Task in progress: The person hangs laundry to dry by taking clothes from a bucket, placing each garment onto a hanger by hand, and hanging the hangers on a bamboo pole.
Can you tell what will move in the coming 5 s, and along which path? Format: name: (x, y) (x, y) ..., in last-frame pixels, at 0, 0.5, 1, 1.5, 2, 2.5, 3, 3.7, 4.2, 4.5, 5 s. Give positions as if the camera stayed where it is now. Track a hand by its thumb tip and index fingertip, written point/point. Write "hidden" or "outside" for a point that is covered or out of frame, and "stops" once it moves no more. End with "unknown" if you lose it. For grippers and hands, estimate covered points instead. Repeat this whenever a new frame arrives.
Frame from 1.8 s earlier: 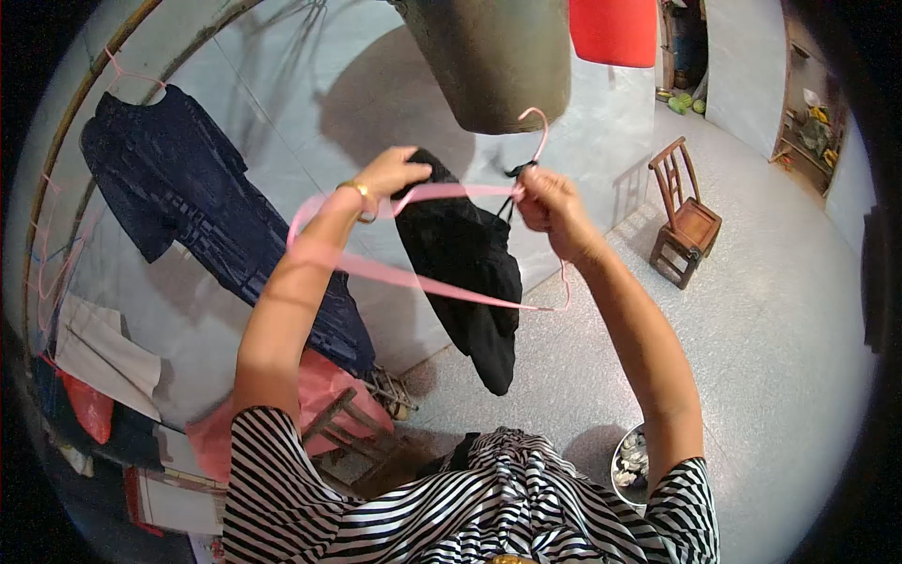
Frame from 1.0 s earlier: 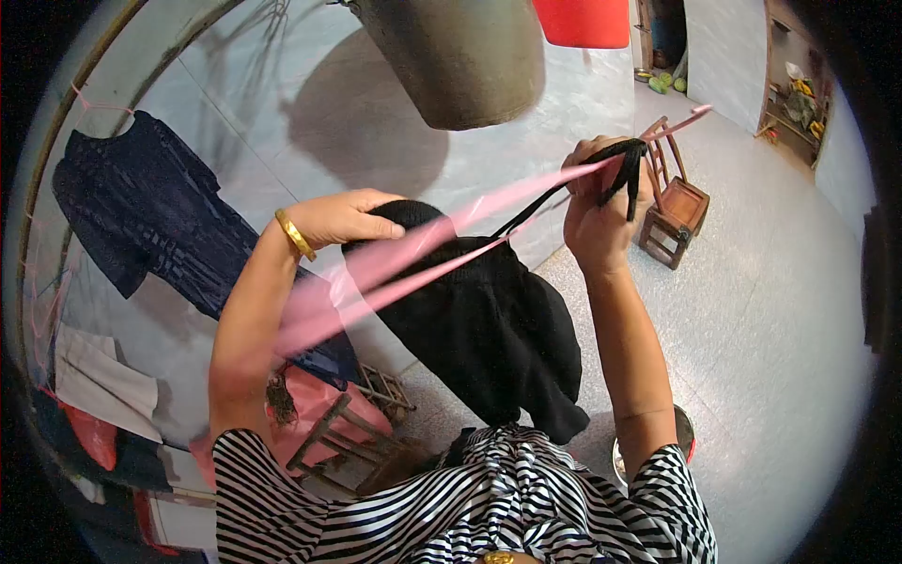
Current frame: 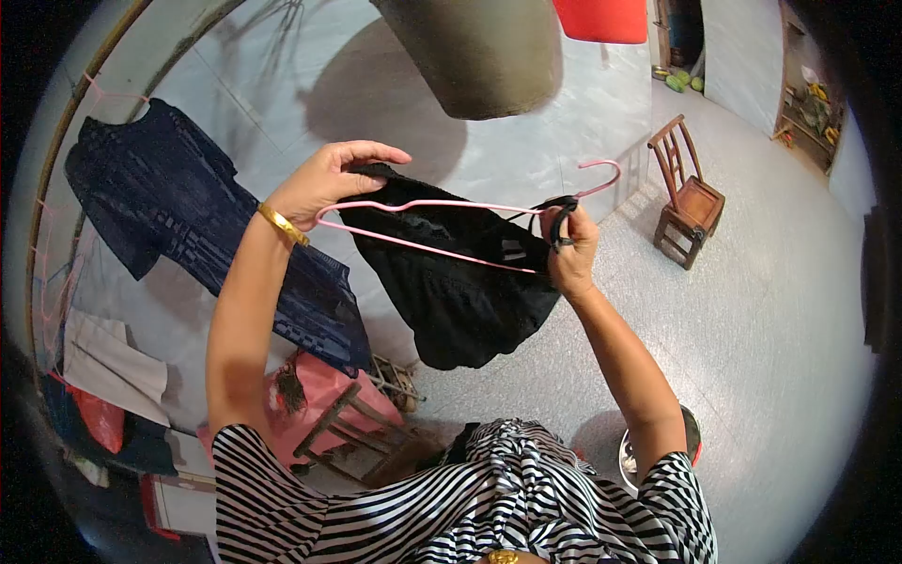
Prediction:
black drawstring trousers: (451, 282) (455, 273) (459, 274) (462, 256) (506, 298) (488, 251) (475, 218) (439, 146) (283, 91) (246, 192) (246, 192)
pink wire hanger: (479, 226) (452, 195) (432, 165) (435, 194) (466, 217) (414, 153) (376, 124) (223, 73) (139, 39) (108, 65) hidden
left hand: (386, 178)/(406, 162) (343, 167)/(374, 138) (303, 190)/(326, 160) (322, 196)/(331, 185) (382, 259)/(391, 204) (339, 170)/(336, 163) (309, 160)/(302, 163) (242, 192)/(206, 176) (289, 288)/(272, 256) (327, 323)/(320, 301) (501, 385)/(513, 380)
right hand: (555, 204)/(548, 216) (567, 188)/(559, 190) (550, 144)/(550, 146) (516, 182)/(516, 184) (468, 182)/(485, 193) (545, 135)/(537, 146) (531, 108)/(540, 113) (316, 4)/(333, 8) (165, 11)/(183, 1) (113, 73)/(151, 65) (672, 321)/(673, 315)

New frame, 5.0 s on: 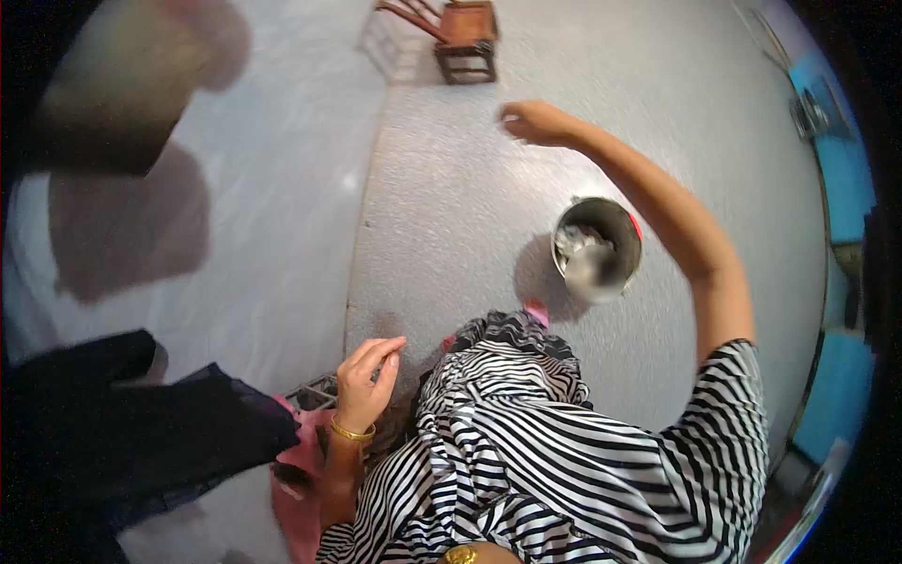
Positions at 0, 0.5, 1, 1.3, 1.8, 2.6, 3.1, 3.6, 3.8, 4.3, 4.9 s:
cream trousers with black swirls: (581, 251) (581, 251) (587, 252) (586, 252) (586, 258) (466, 187) (416, 136) (363, 152) (375, 178) (435, 140) (510, 139)
left hand: (392, 359)/(397, 345) (498, 325)/(504, 315) (484, 343)/(486, 336) (489, 335)/(492, 329) (513, 239)/(536, 252) (461, 178)/(427, 142) (202, 299)/(209, 283) (233, 119)/(244, 97) (252, 106)/(248, 97) (298, 212)/(298, 201) (472, 239)/(452, 176)
right hand: (510, 142)/(506, 136) (599, 278)/(597, 277) (567, 253)/(566, 246) (586, 257)/(587, 251) (617, 273)/(601, 256) (484, 126)/(468, 136) outside (440, 116)/(413, 111) (427, 132)/(412, 117) (496, 2)/outside outside

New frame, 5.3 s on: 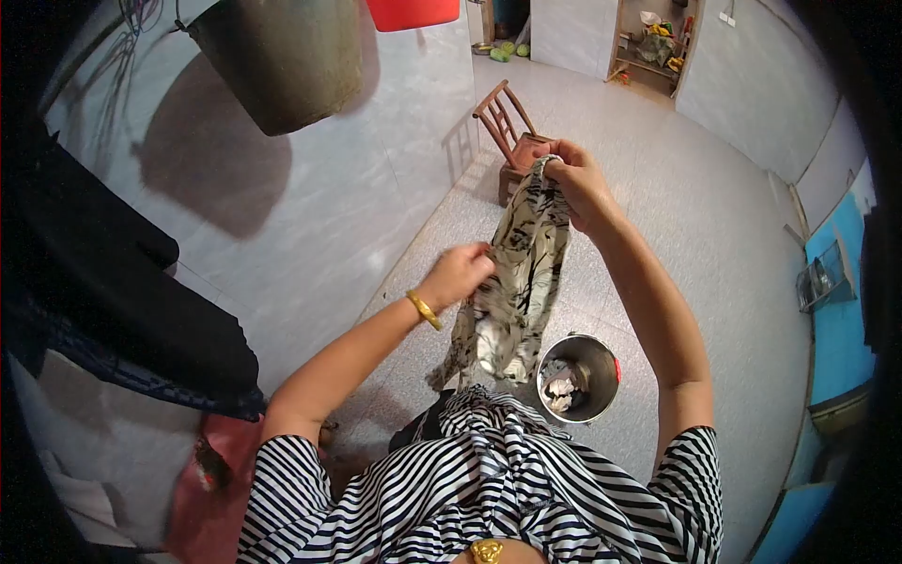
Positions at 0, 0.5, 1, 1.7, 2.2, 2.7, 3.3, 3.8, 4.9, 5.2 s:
cream trousers with black swirls: (514, 282) (450, 269) (431, 245) (435, 267) (471, 255) (509, 281) (472, 281) (479, 182) (458, 172) (443, 211)
left hand: (491, 270)/(493, 263) (358, 171)/(373, 180) (346, 162)/(360, 166) (344, 181)/(350, 188) (409, 308)/(420, 269) (446, 330)/(448, 318) (353, 254)/(353, 261) (346, 208)/(350, 198) (293, 123)/(313, 116) (313, 195)/(322, 196)
right hand: (543, 168)/(536, 157) (507, 232)/(522, 213) (480, 255)/(508, 257) (491, 242)/(479, 239) (474, 164)/(465, 156) (531, 199)/(512, 170) (567, 205)/(554, 200) (587, 174)/(593, 160) (607, 59)/(598, 57) (583, 150)/(579, 150)

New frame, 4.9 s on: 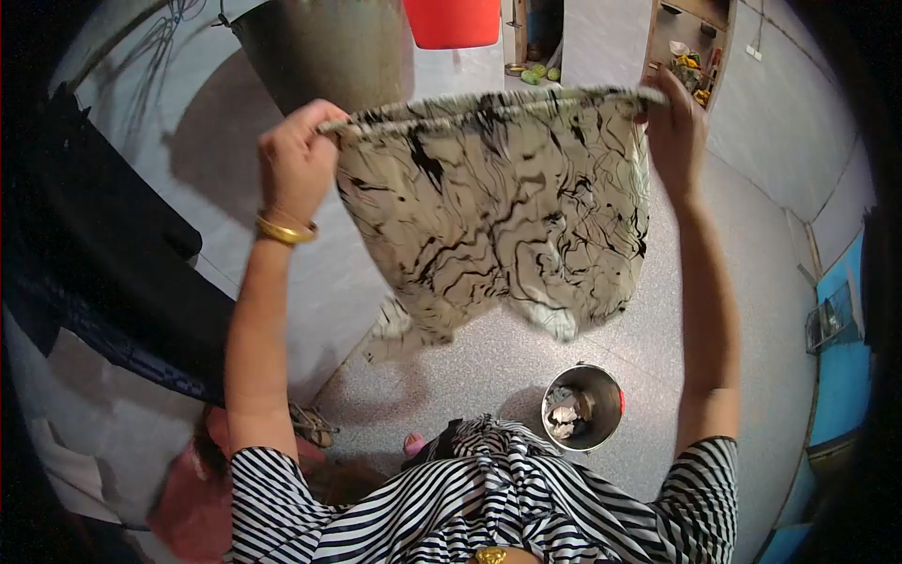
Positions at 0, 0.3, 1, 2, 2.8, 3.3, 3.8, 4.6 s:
cream trousers with black swirls: (493, 211) (471, 241) (462, 277) (386, 359) (305, 386) (314, 365) (308, 326) (312, 279)
pale pink wire hanger: hidden hidden hidden outside outside outside (301, 10) (403, 108)
left hand: (339, 146)/(358, 141) (347, 213)/(355, 213) (355, 207)/(346, 213) (363, 265)/(376, 262) (287, 320)/(294, 324) (295, 300)/(303, 295) (281, 245)/(288, 231) (273, 190)/(284, 179)
right hand: (641, 111)/(633, 107) (609, 191)/(605, 191) (558, 151)/(552, 141) (392, 53)/(380, 54) outside outside (384, 106)/(388, 113) (588, 98)/(535, 32)

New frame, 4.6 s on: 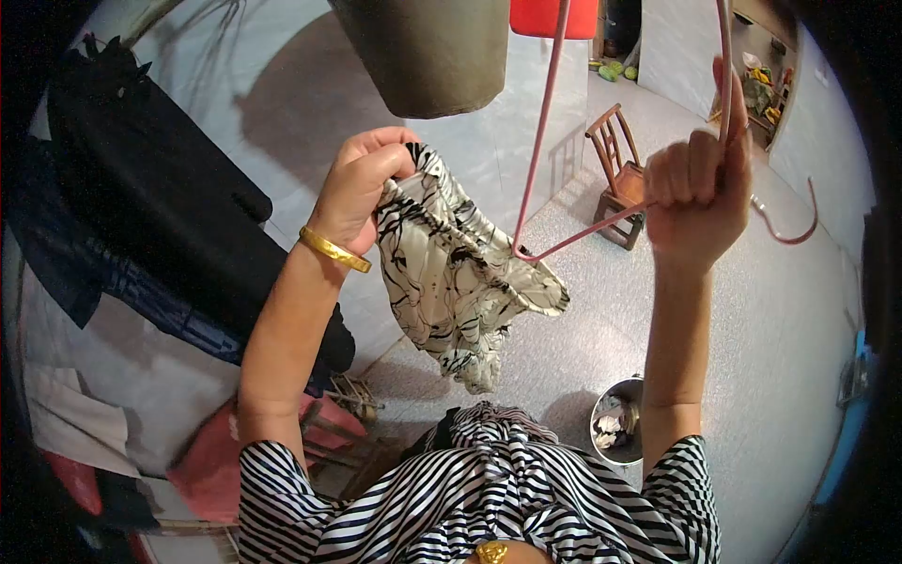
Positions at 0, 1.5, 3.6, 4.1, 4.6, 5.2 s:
cream trousers with black swirls: (454, 275) (558, 256) (416, 163) (242, 247) stops
pale pink wire hanger: (620, 120) (537, 186) (135, 26) hidden hidden hidden
left hand: (415, 169)/(430, 159) (417, 262)/(406, 222) unknown
right hand: (760, 154)/(719, 73) (545, 135)/(544, 136) unknown

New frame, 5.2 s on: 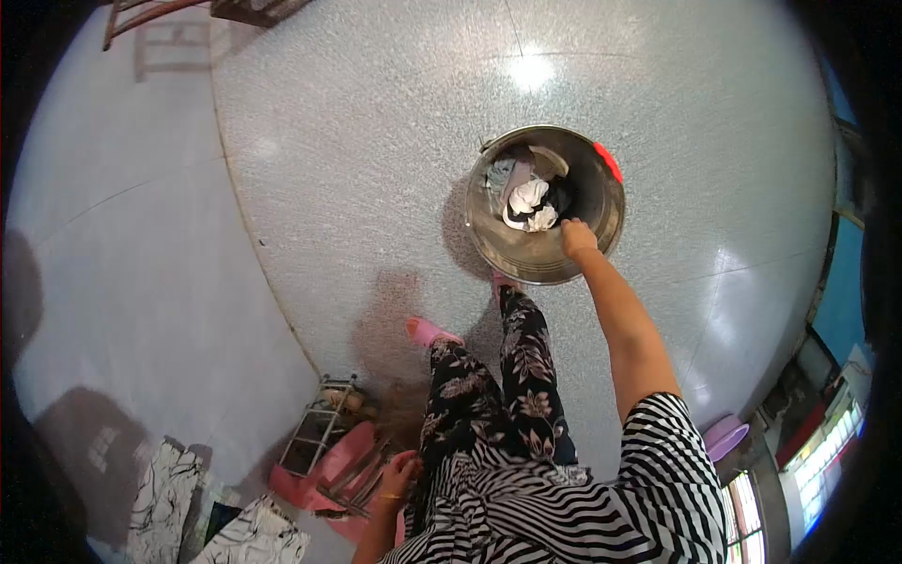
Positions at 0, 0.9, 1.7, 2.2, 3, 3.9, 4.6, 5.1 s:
black and cream polo shirt: (534, 206) (534, 224) (579, 275) outside outside hidden hidden (145, 406)
left hand: (410, 464)/(411, 456) (407, 442)/(408, 433) (375, 448)/(373, 422) unknown
right hand: (565, 238)/(564, 230) (547, 255)/(549, 251) (618, 378)/(601, 349) unknown

